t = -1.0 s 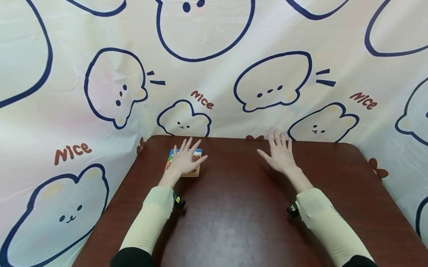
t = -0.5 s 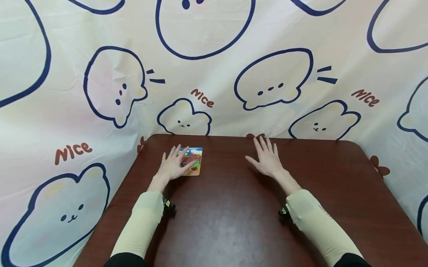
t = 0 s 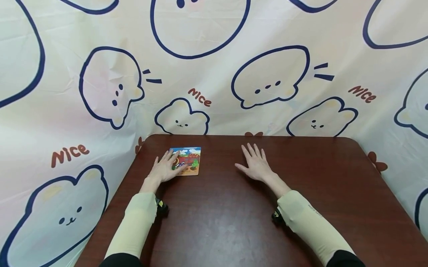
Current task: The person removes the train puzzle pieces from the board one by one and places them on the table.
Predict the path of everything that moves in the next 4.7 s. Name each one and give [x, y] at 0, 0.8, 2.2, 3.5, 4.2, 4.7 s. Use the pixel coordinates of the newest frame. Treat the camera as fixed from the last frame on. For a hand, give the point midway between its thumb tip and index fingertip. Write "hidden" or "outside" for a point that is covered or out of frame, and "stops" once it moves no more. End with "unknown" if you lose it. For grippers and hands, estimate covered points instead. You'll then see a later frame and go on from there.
colorful train puzzle board: [183, 161] [191, 164] [211, 173] [222, 175] [227, 177] [227, 177]
white cloud and reddish-brown puzzle piece: [195, 152] [201, 155] [222, 163] [233, 166] [238, 167] [238, 166]
blue sky and cloud puzzle piece with side tabs: [185, 151] [191, 155] [212, 162] [223, 164] [227, 165] [227, 165]
blue and yellow-green corner puzzle piece: hidden [181, 154] [201, 161] [211, 163] [217, 165] [216, 164]
left hand: [179, 158] [186, 164] [208, 172] [210, 177] [216, 178] [215, 178]
right hand: [235, 154] [226, 163] [220, 173] [231, 177] [238, 173] [233, 166]

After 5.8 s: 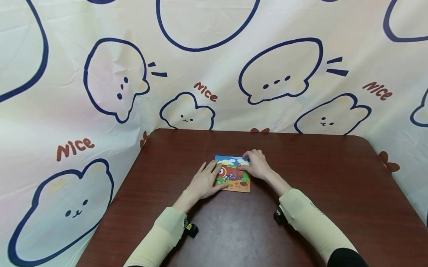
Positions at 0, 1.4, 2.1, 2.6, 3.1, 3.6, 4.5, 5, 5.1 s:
white cloud and reddish-brown puzzle piece: [243, 162] [242, 162] [241, 161] [242, 161] [255, 156] [275, 153] [283, 152] stops
right hand: [236, 163] [238, 162] [237, 161] [239, 159] [253, 154] [272, 151] [280, 151] stops

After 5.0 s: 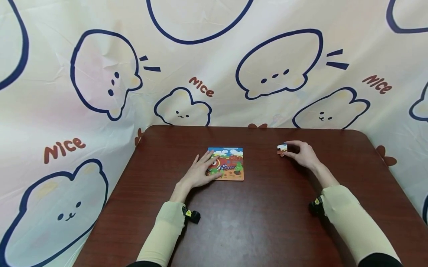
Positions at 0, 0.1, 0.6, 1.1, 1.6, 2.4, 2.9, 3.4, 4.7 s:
right hand: [280, 148] [280, 148] [281, 150] [272, 142] [251, 145] [232, 149] [229, 151] [227, 152] [223, 152]

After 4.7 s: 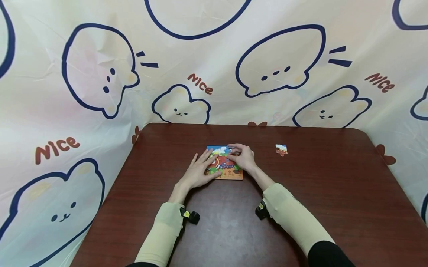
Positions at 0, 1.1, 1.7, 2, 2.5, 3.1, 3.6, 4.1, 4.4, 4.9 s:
blue sky and cloud puzzle piece with side tabs: [225, 151] [228, 150] [238, 146] [246, 143] [258, 142] [264, 145] stops
right hand: [222, 150] [226, 149] [238, 144] [245, 142] [257, 142] [263, 143] stops

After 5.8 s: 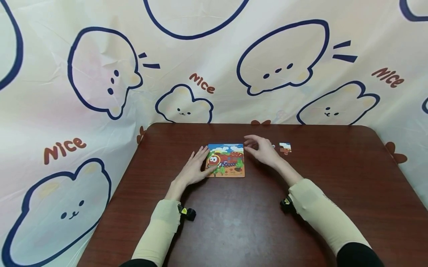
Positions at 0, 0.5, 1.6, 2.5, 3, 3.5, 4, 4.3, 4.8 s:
blue and yellow-green corner puzzle piece: [215, 149] [215, 149] [215, 149] [215, 150] [217, 150] [226, 147] [245, 141] [249, 142] [251, 143]
right hand: [240, 142] [221, 147] [215, 149] [213, 149] [216, 148] [224, 144] [244, 139] [247, 140] [249, 140]

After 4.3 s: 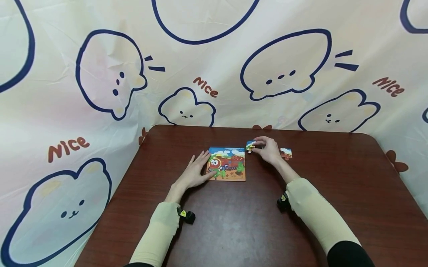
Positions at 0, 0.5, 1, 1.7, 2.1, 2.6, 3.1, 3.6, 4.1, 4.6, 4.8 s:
right hand: [249, 144] [250, 145] [250, 148] [251, 147] [239, 157] [233, 162] stops

